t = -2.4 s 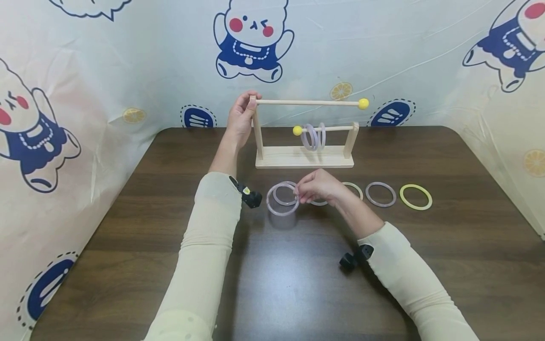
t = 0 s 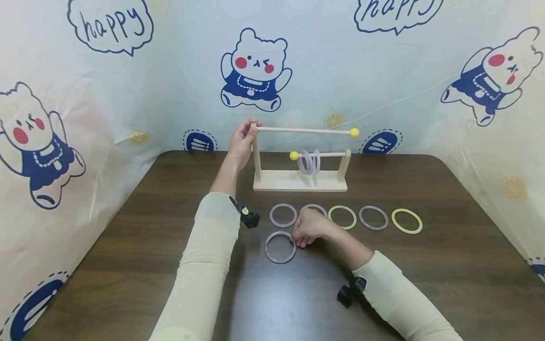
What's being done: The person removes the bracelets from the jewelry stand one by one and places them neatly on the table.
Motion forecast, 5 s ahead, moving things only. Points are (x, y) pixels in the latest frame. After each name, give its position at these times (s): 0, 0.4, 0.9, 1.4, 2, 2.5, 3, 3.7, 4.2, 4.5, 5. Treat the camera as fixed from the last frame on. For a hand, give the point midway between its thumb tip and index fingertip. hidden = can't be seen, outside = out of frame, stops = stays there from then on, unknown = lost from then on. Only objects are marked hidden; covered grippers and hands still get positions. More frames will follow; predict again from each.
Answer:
right hand: (285, 241) (285, 242) (288, 224) (299, 175) (302, 162) (302, 164) (298, 163) stops

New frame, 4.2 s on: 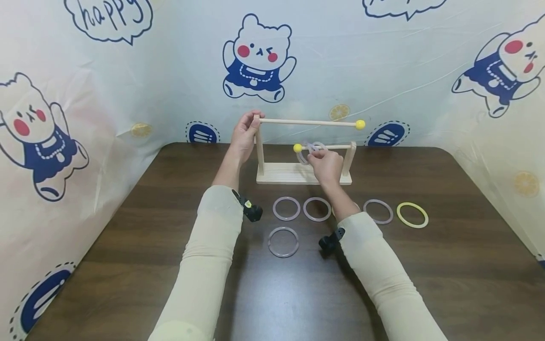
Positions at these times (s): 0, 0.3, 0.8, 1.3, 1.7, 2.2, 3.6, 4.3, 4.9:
translucent dusty pink bracelet: (304, 154) (304, 153) (299, 152) (297, 152) (297, 154) (297, 156) (303, 170) (308, 181) (313, 195)
right hand: (302, 154) (303, 152) (302, 153) (301, 154) (301, 155) (304, 159) (309, 168) (313, 178) (314, 188)

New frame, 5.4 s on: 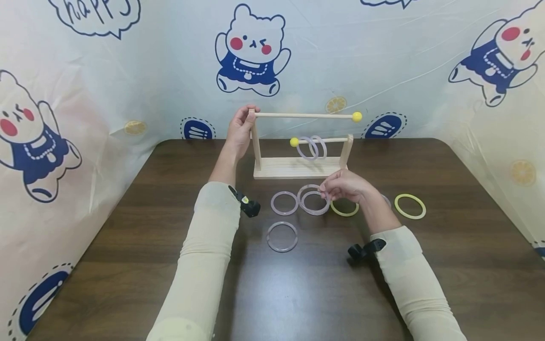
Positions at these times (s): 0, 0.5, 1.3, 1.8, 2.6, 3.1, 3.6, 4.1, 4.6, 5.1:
translucent dusty pink bracelet: (313, 199) (316, 212) (319, 228) (318, 232) (320, 235) stops
right hand: (314, 190) (315, 202) (316, 218) (315, 221) (318, 223) (319, 222) (316, 205) (312, 160) (311, 148) (307, 149)

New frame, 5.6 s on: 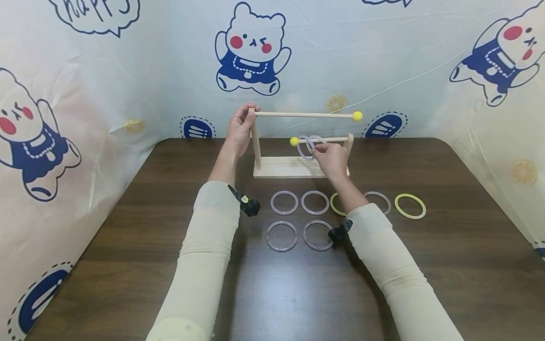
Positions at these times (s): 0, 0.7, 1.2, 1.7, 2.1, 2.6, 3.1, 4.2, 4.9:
lavender bracelet: (306, 148) (305, 148) (303, 146) (300, 146) (298, 147) (297, 148) (301, 152) (316, 160) (322, 169)
right hand: (305, 148) (304, 148) (303, 146) (302, 146) (301, 147) (302, 150) (307, 154) (321, 160) (329, 168)

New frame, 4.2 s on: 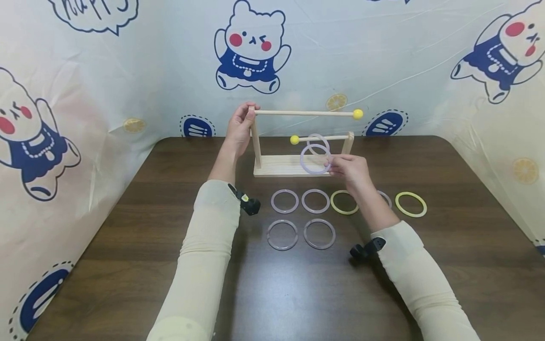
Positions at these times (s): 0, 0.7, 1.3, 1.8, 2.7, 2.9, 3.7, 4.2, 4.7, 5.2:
lavender bracelet: (316, 159) (322, 168) (329, 172) (337, 179) (347, 191) (350, 194) (353, 217) (355, 228) (356, 233) (354, 235)
right hand: (321, 159) (329, 166) (336, 169) (343, 175) (350, 184) (353, 186) (354, 204) (353, 215) (353, 220) (353, 222)

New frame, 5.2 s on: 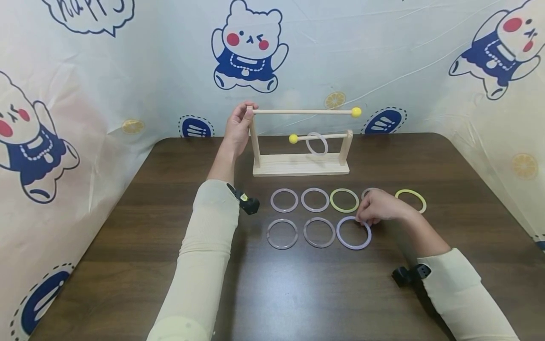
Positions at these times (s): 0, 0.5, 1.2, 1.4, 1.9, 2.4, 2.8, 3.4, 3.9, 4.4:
right hand: (352, 220) (351, 219) (345, 203) (340, 189) (331, 165) (324, 155) (324, 150) (317, 144) (312, 145) (311, 144)

